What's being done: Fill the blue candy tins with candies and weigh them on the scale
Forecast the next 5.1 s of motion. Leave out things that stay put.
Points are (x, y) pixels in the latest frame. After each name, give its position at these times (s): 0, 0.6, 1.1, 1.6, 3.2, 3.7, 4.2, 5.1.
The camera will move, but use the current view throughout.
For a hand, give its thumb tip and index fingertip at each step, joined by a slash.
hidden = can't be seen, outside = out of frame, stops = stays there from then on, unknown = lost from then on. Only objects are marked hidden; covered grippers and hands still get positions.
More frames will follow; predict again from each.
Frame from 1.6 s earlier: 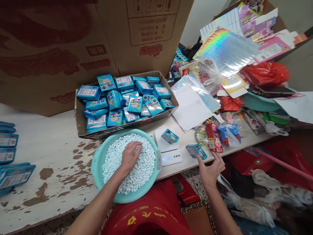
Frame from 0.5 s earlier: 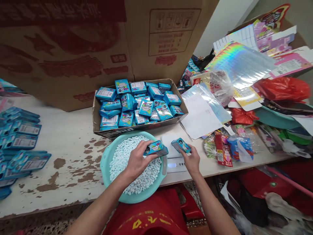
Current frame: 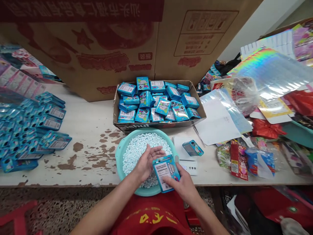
blue candy tin: (166, 173) (166, 179) (165, 179) (161, 179) (147, 162) (85, 140) stops
blue candy tin: (193, 148) (193, 148) (193, 148) (193, 148) (193, 148) (193, 148) (192, 148) (159, 173)
left hand: (152, 146)/(162, 150) (156, 151)/(160, 155) (155, 150)/(160, 155) (153, 152)/(158, 156) (137, 163)/(137, 162) (85, 141)/(81, 143) unknown
right hand: (163, 176)/(165, 167) (163, 183)/(166, 173) (161, 183)/(164, 172) (159, 183)/(162, 173) (148, 170)/(153, 158) (204, 157)/(208, 156) (189, 148)/(197, 146) (155, 171)/(159, 168)

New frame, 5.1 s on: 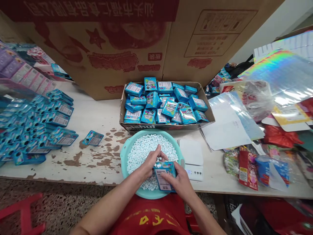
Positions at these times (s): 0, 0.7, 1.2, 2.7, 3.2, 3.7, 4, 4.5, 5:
blue candy tin: (166, 176) (167, 168) (105, 142) (99, 143) stops
blue candy tin: (170, 108) (170, 108) (170, 109) (174, 167) (165, 164) (163, 164) (167, 162) (162, 163) (162, 163)
left hand: (162, 145)/(167, 160) (160, 169)/(161, 169) (100, 148)/(98, 148) (155, 143)/(153, 147) (159, 143)/(157, 145) (159, 141)/(156, 148) (161, 141)/(158, 146) (160, 142)/(159, 149) (160, 149)/(161, 151)
right hand: (162, 174)/(166, 171) (161, 174)/(165, 164) (170, 112)/(179, 107) (179, 158)/(173, 156) (161, 167)/(163, 158) (160, 168)/(162, 159) (162, 166)/(165, 157) (159, 169)/(161, 158) (160, 168)/(163, 158)

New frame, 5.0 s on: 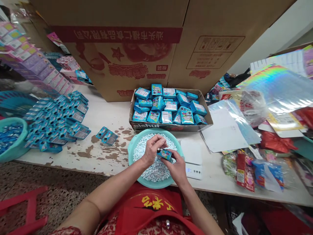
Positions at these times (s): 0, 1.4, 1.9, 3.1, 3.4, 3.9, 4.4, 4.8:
blue candy tin: (165, 155) (171, 158) (166, 160) (164, 156) (165, 158) (169, 158) (196, 154) (196, 152)
left hand: (164, 139)/(165, 142) (160, 139)/(158, 144) (161, 136)/(160, 141) (165, 132)/(161, 142) (169, 136)/(163, 145) (167, 148)/(167, 150) (161, 151)/(160, 146) (162, 117)/(159, 114)
right hand: (163, 158)/(165, 150) (171, 161)/(174, 155) (165, 162)/(167, 155) (165, 158)/(167, 152) (164, 160)/(165, 154) (168, 161)/(171, 155) (196, 154)/(202, 153) (195, 154)/(206, 151)

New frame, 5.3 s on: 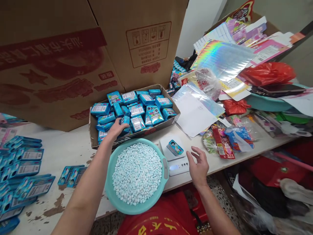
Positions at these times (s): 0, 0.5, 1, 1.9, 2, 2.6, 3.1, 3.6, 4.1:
blue candy tin: (125, 123) (153, 176) (152, 182) (145, 189) (147, 193) (145, 173) stops
left hand: (128, 123)/(121, 117) (146, 171)/(146, 155) (144, 161)/(142, 158) unknown
right hand: (189, 153)/(192, 148) (150, 173)/(154, 160) (147, 181)/(150, 165) (151, 163)/(132, 174) (151, 167)/(133, 178) (136, 184)/(146, 157) (137, 178)/(146, 156) stops

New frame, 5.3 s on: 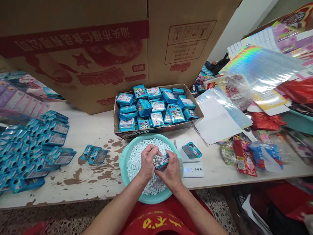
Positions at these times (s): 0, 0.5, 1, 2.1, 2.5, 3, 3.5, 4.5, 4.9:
blue candy tin: (163, 162) (162, 162) (163, 162) (163, 161) (163, 165) (168, 165) (180, 174) (166, 195) (169, 202)
left hand: (158, 147)/(159, 153) (161, 147)/(162, 150) (165, 148)/(164, 152) (164, 167)/(163, 159) (165, 168)/(166, 160) (158, 170)/(165, 153) (161, 170)/(161, 161) (157, 157)/(153, 159) (157, 158)/(154, 158)
right hand: (157, 165)/(165, 150) (155, 165)/(167, 149) (154, 164)/(170, 146) (159, 166)/(169, 149) (160, 168)/(161, 157) (162, 167)/(167, 160) (174, 179)/(181, 169) (158, 200)/(166, 191) (158, 206)/(170, 198)

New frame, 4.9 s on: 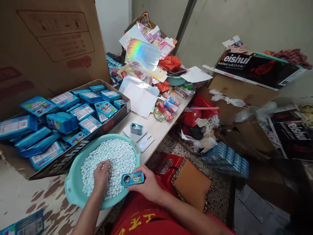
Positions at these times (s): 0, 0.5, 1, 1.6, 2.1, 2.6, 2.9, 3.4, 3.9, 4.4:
blue candy tin: (136, 129) (136, 129) (136, 129) (137, 128) (138, 128) (129, 123) (30, 191) (37, 212) (41, 205) (41, 205)
blue candy tin: (133, 179) (135, 180) (155, 160) (162, 137) (160, 133) (155, 134) (153, 134) (144, 131) (140, 129) (138, 129)
left hand: (111, 160)/(110, 163) (110, 162)/(109, 162) (94, 162)/(92, 165) (134, 127)/(133, 127) (136, 127)/(135, 128) (123, 131)/(123, 133) (34, 203)/(36, 210) (38, 218)/(33, 229) (114, 158)/(111, 159) (109, 110)/(97, 106)
right hand: (127, 191)/(133, 176) (129, 192)/(135, 178) (152, 167)/(153, 158) (161, 138)/(162, 136) (158, 134)/(158, 132) unknown

